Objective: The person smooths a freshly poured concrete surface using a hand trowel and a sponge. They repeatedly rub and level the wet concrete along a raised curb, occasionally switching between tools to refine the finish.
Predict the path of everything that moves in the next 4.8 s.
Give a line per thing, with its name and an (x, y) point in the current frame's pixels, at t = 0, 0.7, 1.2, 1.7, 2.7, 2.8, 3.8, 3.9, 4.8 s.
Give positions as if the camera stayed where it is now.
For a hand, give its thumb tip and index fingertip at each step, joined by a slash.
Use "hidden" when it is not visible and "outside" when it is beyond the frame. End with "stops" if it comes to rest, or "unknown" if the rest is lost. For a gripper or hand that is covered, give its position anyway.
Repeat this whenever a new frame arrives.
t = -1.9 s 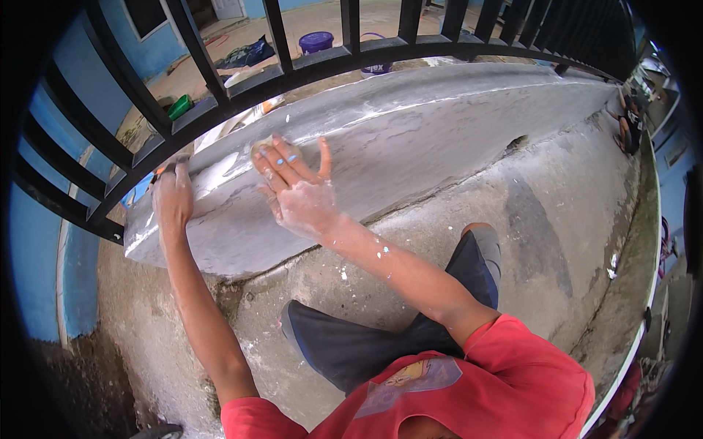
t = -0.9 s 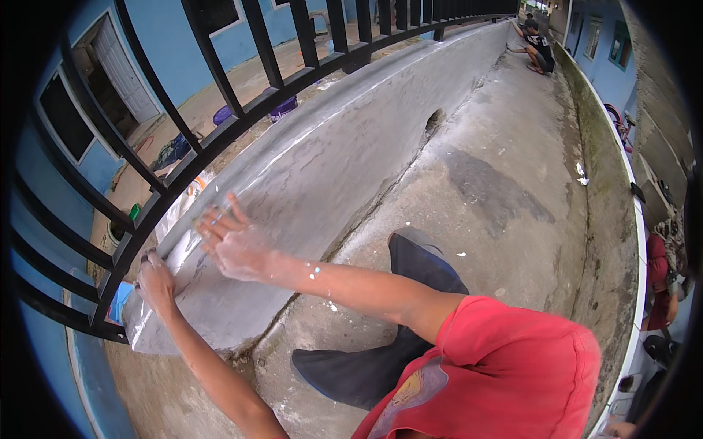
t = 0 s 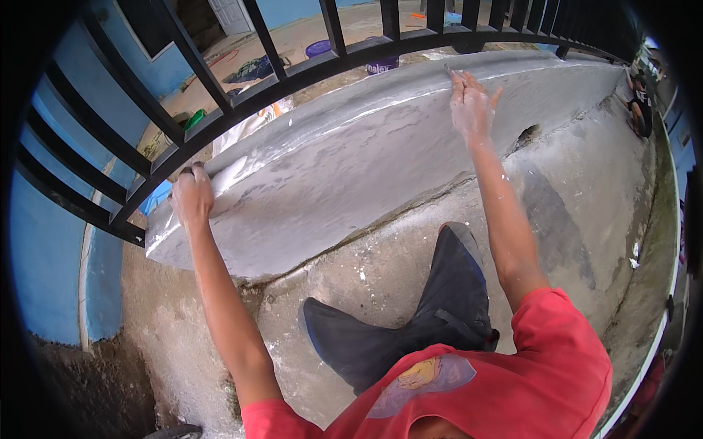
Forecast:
piece of sandpaper: (454, 74) (318, 103) (293, 109) (250, 125) (338, 97) (270, 133) (416, 88) (330, 119) (487, 73)
right hand: (443, 82)/(441, 75) (319, 106)/(323, 111) (290, 122)/(299, 120) (251, 140)/(258, 136) (331, 113)/(335, 113) (285, 144)/(286, 133) (406, 101)/(405, 87) (337, 140)/(333, 119) (458, 89)/(464, 70)

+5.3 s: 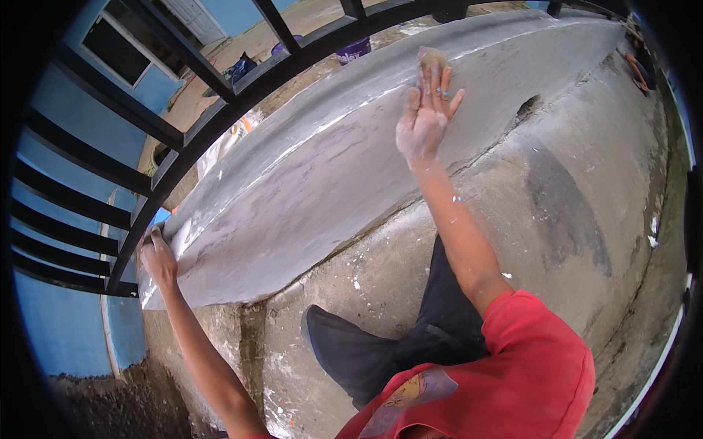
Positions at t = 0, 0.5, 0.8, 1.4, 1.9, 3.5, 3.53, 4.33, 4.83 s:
piece of sandpaper: (432, 60) (341, 101) (199, 215) (173, 240) (155, 259) (163, 224) (173, 210) (197, 170) (204, 180)
left hand: (153, 228)/(160, 224) (155, 234)/(160, 231) (149, 236)/(159, 234) (131, 279)/(141, 264) (129, 280)/(148, 268) (127, 289)/(142, 267) (127, 290)/(141, 268) stops
right hand: (395, 98)/(402, 67) (324, 148)/(324, 114) (210, 231)/(212, 208) (176, 254)/(176, 229) (157, 279)/(158, 256) (165, 243)/(178, 235) (172, 223)/(185, 212) (195, 185)/(207, 167) (207, 201)/(228, 199)

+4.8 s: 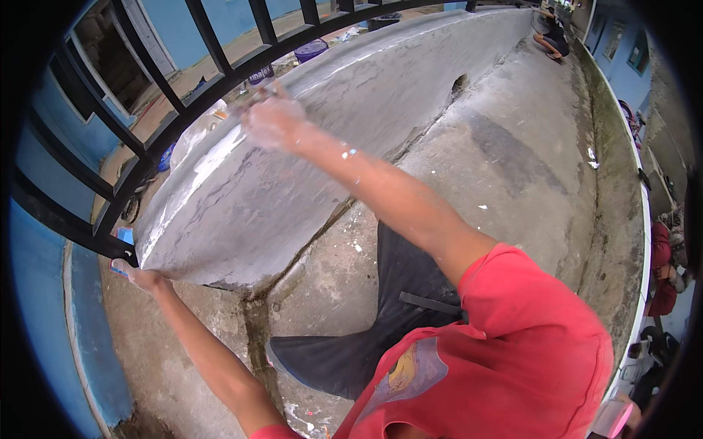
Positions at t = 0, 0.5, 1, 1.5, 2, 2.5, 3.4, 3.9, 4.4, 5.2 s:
piece of sandpaper: (244, 108) (286, 83) (337, 60) (285, 94) (237, 130) (260, 109) (259, 107) (273, 94) (336, 59) (358, 51)
left hand: (113, 263)/(123, 244) (111, 262)/(121, 235) (113, 260)/(121, 236) (112, 266)/(118, 243) (115, 253)/(135, 239) (115, 251)/(142, 244) (111, 260)/(118, 240) (212, 148)/(191, 142) stops
right hand: (248, 124)/(259, 133) (285, 94)/(283, 85) (317, 74)/(319, 58) (283, 108)/(280, 88) (239, 144)/(235, 125) (246, 134)/(246, 121) (263, 120)/(257, 104) (281, 107)/(269, 95) (342, 70)/(334, 58) (362, 63)/(356, 51)

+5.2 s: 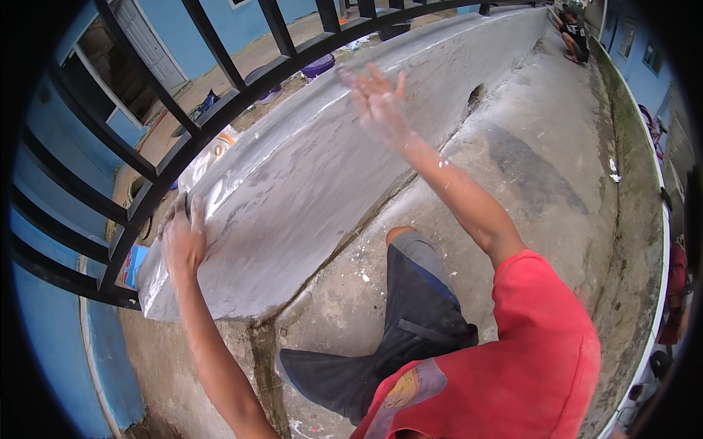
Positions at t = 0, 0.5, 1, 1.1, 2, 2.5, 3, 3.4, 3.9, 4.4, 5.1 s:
piece of sandpaper: (347, 77) (350, 76) (338, 85) (324, 96) (301, 98) (292, 94) (374, 58) (401, 50) (389, 59) (369, 74) (345, 295)
right hand: (352, 93)/(346, 77) (359, 95)/(346, 77) (349, 105)/(336, 88) (348, 101)/(336, 85) (309, 107)/(303, 94) (294, 104)/(298, 96) (377, 67)/(372, 56) (401, 62)/(397, 49) (380, 71)/(378, 54) (374, 88)/(365, 68) (344, 299)/(342, 296)

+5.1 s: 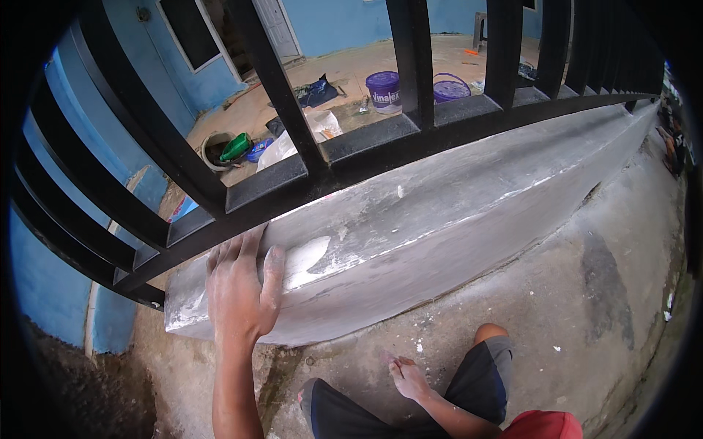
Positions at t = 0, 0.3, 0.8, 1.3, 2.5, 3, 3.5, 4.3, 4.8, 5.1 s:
piece of sandpaper: (393, 360) (385, 357) (391, 331) (373, 345) (269, 330) (285, 328) (257, 321) (283, 329) (312, 331) (308, 331)
left hand: (276, 251)/(259, 222) (283, 240)/(259, 213) (335, 347)/(340, 323) (360, 347)/(373, 325) (284, 320)/(268, 318) (290, 325)/(274, 319) (270, 313)/(255, 309) (306, 325)/(296, 320) (313, 327)/(306, 322) (312, 327)/(306, 321)
right hand: (392, 365)/(389, 359) (387, 359)/(387, 360) (397, 335)/(391, 323) (372, 353)/(381, 337) (370, 374)/(362, 350) (407, 350)/(401, 328) (419, 366)/(412, 342) (419, 361)/(411, 335) (411, 373)/(405, 344) (412, 363)/(406, 335)

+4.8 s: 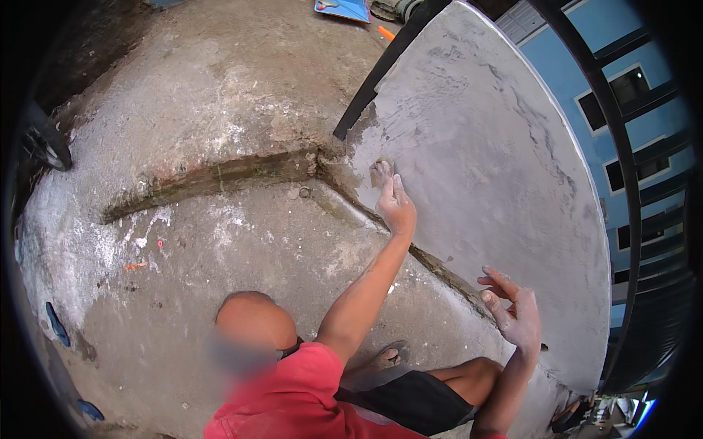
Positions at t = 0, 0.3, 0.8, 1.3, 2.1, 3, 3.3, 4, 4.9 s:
piece of sandpaper: (381, 172) (377, 168) (374, 168) (351, 143) (387, 87) (409, 46) (419, 51) (420, 72) (427, 52)
left hand: (395, 172)/(384, 161) (392, 170)/(382, 161) (389, 169)/(377, 162) (367, 147)/(355, 139) (410, 100)/(400, 81) (431, 62)/(431, 41) (440, 68)/(440, 47) (436, 82)/(436, 61) (439, 69)/(440, 45)

